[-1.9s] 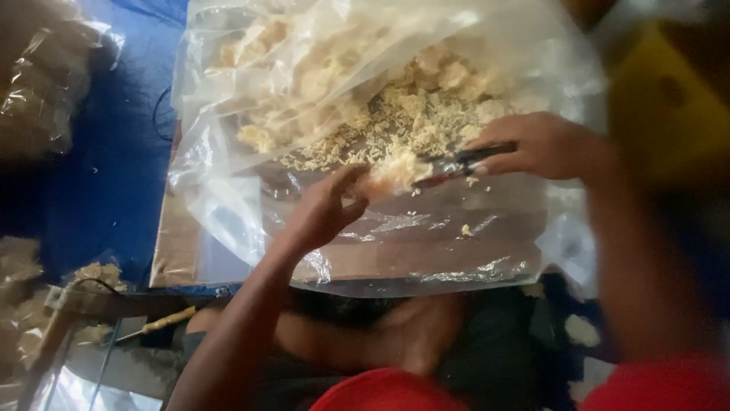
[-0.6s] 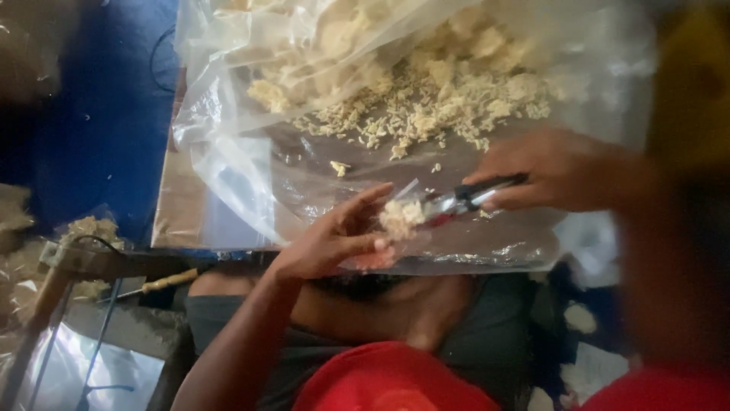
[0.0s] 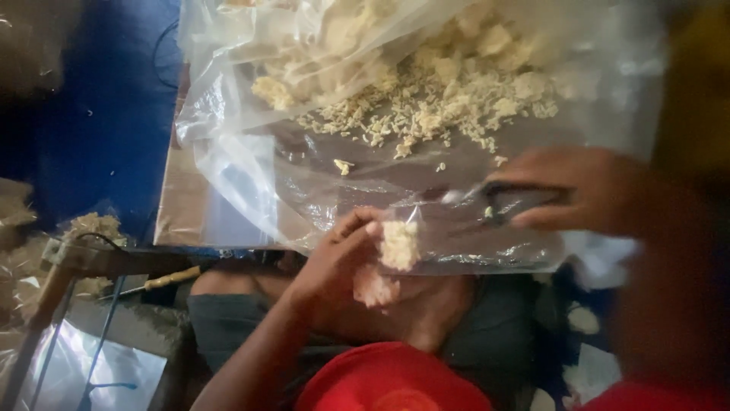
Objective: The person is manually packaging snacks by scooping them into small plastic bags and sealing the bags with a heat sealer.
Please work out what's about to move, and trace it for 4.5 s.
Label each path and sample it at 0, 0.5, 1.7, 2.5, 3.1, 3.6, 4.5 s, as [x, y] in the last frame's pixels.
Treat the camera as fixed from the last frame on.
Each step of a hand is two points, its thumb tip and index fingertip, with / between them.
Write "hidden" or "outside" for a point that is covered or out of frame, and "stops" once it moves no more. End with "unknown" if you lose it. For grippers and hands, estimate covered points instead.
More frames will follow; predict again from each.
black and red metal tongs: [502, 199] [477, 106] [505, 109] [479, 134] [468, 127] [500, 131] [480, 154]
small clear plastic snack bag: [387, 258] [364, 294] [344, 290] [386, 151] [386, 181] [396, 171] [401, 190]
left hand: [372, 229]/[385, 218] [343, 273]/[344, 254] [346, 303]/[327, 237] [363, 182]/[363, 138] [383, 199]/[386, 150] [369, 205]/[368, 162] [370, 212]/[378, 174]
right hand: [525, 218]/[502, 191] [479, 121]/[486, 100] [516, 131]/[536, 115] [505, 151]/[506, 129] [497, 141]/[483, 118] [537, 142]/[522, 125] [521, 155]/[507, 146]

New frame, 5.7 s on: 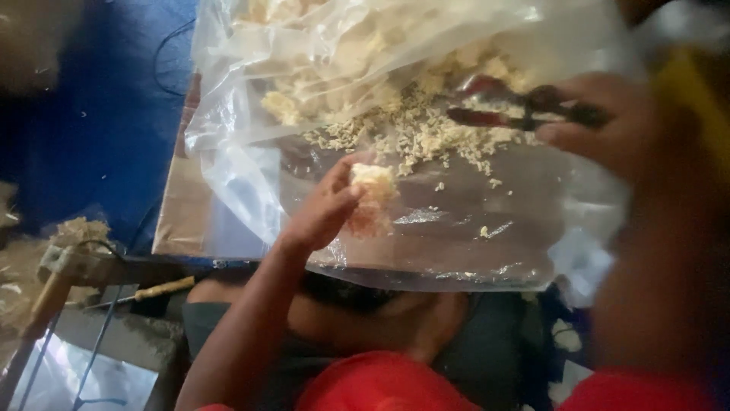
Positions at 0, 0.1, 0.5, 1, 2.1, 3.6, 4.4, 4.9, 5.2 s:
black and red metal tongs: [525, 108] [498, 140] [484, 208] [528, 148] [511, 162] [498, 206] [453, 235] hidden hidden
small clear plastic snack bag: [371, 200] [369, 198] [371, 206] [367, 304] [380, 195] [371, 204] [287, 299] [204, 374] [185, 388]
left hand: [364, 190]/[377, 156] [353, 180]/[372, 147] [360, 179]/[371, 176] [371, 319]/[368, 257] [394, 219]/[383, 158] [382, 230]/[362, 156] [243, 285]/[241, 275] [168, 360]/[155, 341] [128, 395]/[127, 380]
right hand: [540, 143]/[538, 110] [514, 166]/[521, 138] [478, 230]/[497, 203] [525, 162]/[540, 141] [505, 175]/[518, 161] [498, 222]/[503, 191] [275, 278]/[266, 271] [188, 329]/[204, 313] [160, 347]/[169, 347]

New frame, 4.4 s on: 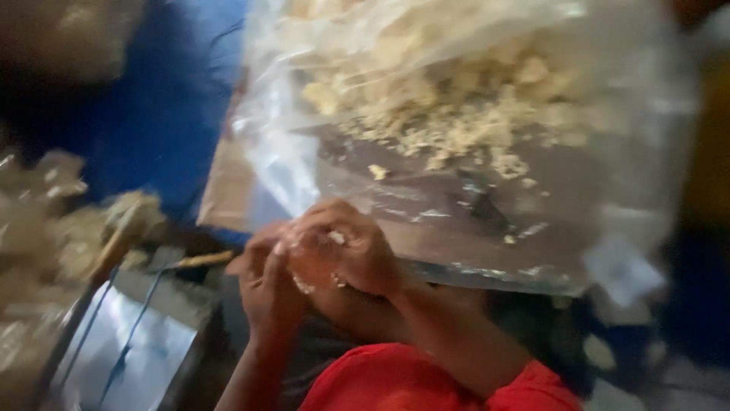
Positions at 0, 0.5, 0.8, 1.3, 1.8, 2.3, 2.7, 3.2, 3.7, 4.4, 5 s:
small clear plastic snack bag: [316, 260] [240, 318] [224, 330] [173, 358] [155, 364] [135, 352] [147, 369] [149, 359] [146, 357] [152, 350] [317, 320]
left hand: [277, 246]/[276, 237] [211, 302]/[200, 285] [177, 329]/[176, 317] [98, 364]/[102, 366] [109, 380]/[102, 370] [119, 373]/[112, 370] [80, 379]/[68, 393] [69, 377]/[60, 397] [67, 377]/[56, 399] [73, 379]/[62, 400] [303, 305]/[297, 294]
right hand: [305, 237]/[298, 230] [227, 275]/[242, 264] [204, 291]/[211, 293] [177, 294]/[183, 303] [177, 312]/[170, 304] [158, 319]/[148, 317] [115, 310]/[132, 285] [102, 301]/[131, 274] [103, 300]/[133, 272] [103, 296]/[138, 271] [315, 292]/[330, 254]

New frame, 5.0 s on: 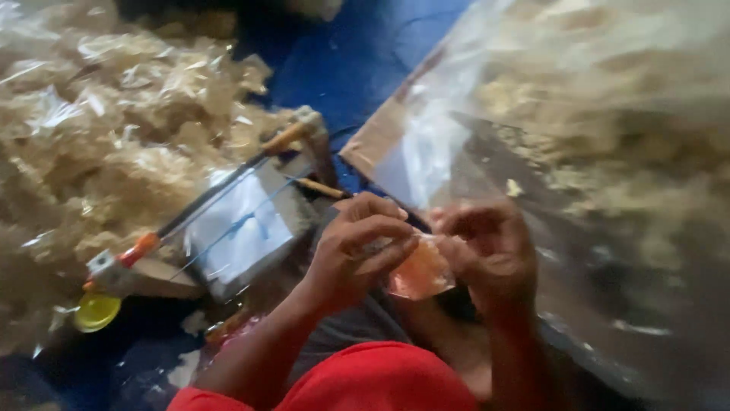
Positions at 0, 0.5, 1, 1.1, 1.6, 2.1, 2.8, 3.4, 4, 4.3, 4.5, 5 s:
black and red metal tongs: [610, 280] [610, 280] [610, 280] [610, 280] [610, 280] [610, 280] [610, 280] [610, 280] [610, 280] [610, 280] [650, 260] [619, 244]
small clear plastic snack bag: [419, 266] [492, 282] hidden hidden hidden hidden hidden hidden hidden hidden hidden hidden
small clear plastic snack bag: hidden hidden hidden hidden hidden hidden [385, 161] [456, 275] [484, 298] [509, 343] [473, 310] [416, 277]
left hand: [415, 246]/[415, 234] [459, 248]/[464, 231] [208, 165]/[236, 87] [329, 158]/[338, 138] [379, 154]/[371, 146] [391, 147]/[378, 133] [393, 137]/[378, 128] [428, 265]/[436, 279] [419, 273]/[432, 252] [484, 318]/[485, 317] [462, 287]/[468, 291] [406, 257]/[410, 260]
right hand: [427, 242]/[456, 218] [533, 243]/[522, 248] [556, 262]/[548, 241] [524, 270]/[511, 251] [489, 306]/[483, 291] [486, 306]/[482, 292] [488, 300]/[484, 283] [509, 316]/[560, 252] [573, 298]/[564, 294] [525, 309]/[529, 306] [595, 289]/[635, 270] [600, 256]/[634, 239]

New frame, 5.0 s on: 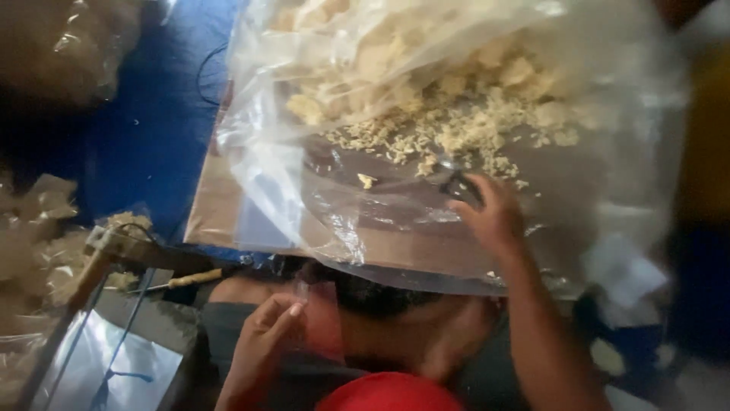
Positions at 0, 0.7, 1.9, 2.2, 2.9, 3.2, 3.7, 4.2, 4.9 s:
black and red metal tongs: [459, 185] [508, 81] [558, 142] [569, 159] [523, 195] [509, 195] [506, 199] [498, 208] [482, 222]
small clear plastic snack bag: [317, 322] [317, 319] [308, 279] [398, 193] [415, 192] [423, 196] [423, 205] [419, 225] [402, 228]
pale yellow rice snack chunk: hidden hidden [530, 112] [517, 129] [454, 184] [446, 189] [440, 197] [430, 215] [407, 212]
left hand: [295, 311]/[304, 309] [297, 310]/[307, 305] [294, 253]/[303, 255] [380, 194]/[373, 187] [401, 197]/[400, 181] [404, 201]/[401, 184] [407, 214]/[414, 193] [417, 239]/[412, 229] [399, 243]/[404, 225]
right hand: [449, 205]/[464, 177] [508, 97]/[522, 89] [558, 164]/[576, 139] [583, 187]/[590, 172] [559, 212]/[552, 194] [553, 205]/[539, 194] [549, 200]/[532, 193] [539, 210]/[522, 201] [534, 228]/[505, 206]

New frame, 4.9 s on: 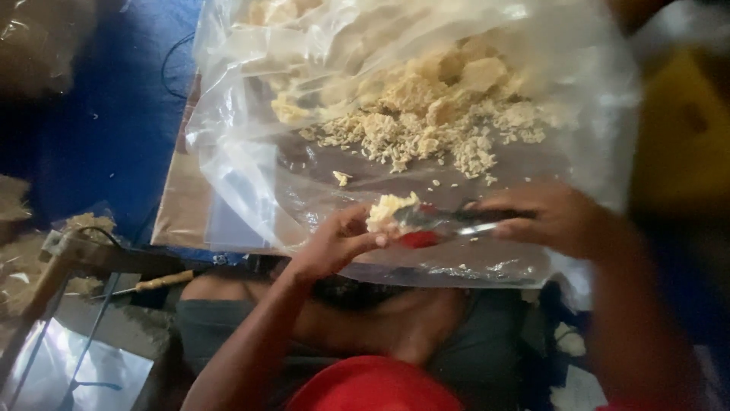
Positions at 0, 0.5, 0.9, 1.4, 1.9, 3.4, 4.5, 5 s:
black and red metal tongs: [462, 223] [435, 260] [525, 187] [486, 125] [474, 144] [491, 189] [467, 209] [467, 209]
small clear plastic snack bag: [386, 228] [386, 277] [358, 324] [324, 290] [308, 260] [376, 217] [346, 232] [346, 250]
white paper labels: [578, 268] [578, 268] [578, 268] [578, 268] [578, 268] [578, 268] [636, 295] [535, 196]
pale yellow rice snack chunk: [390, 213] [383, 274] [358, 325] [323, 287] [308, 255] [360, 228] hidden hidden
left hand: [383, 243]/[387, 226] [384, 259]/[395, 236] [341, 294]/[371, 297] [323, 318]/[317, 246] [310, 278]/[300, 234] [360, 254]/[365, 213] [348, 264]/[349, 238] [351, 283]/[354, 266]
right hand: [509, 228]/[481, 208] [469, 268]/[450, 249] [556, 213]/[527, 190] [487, 143]/[498, 117] [475, 155]/[474, 130] [514, 220]/[499, 167] [640, 308]/[650, 312] [556, 202]/[554, 206]

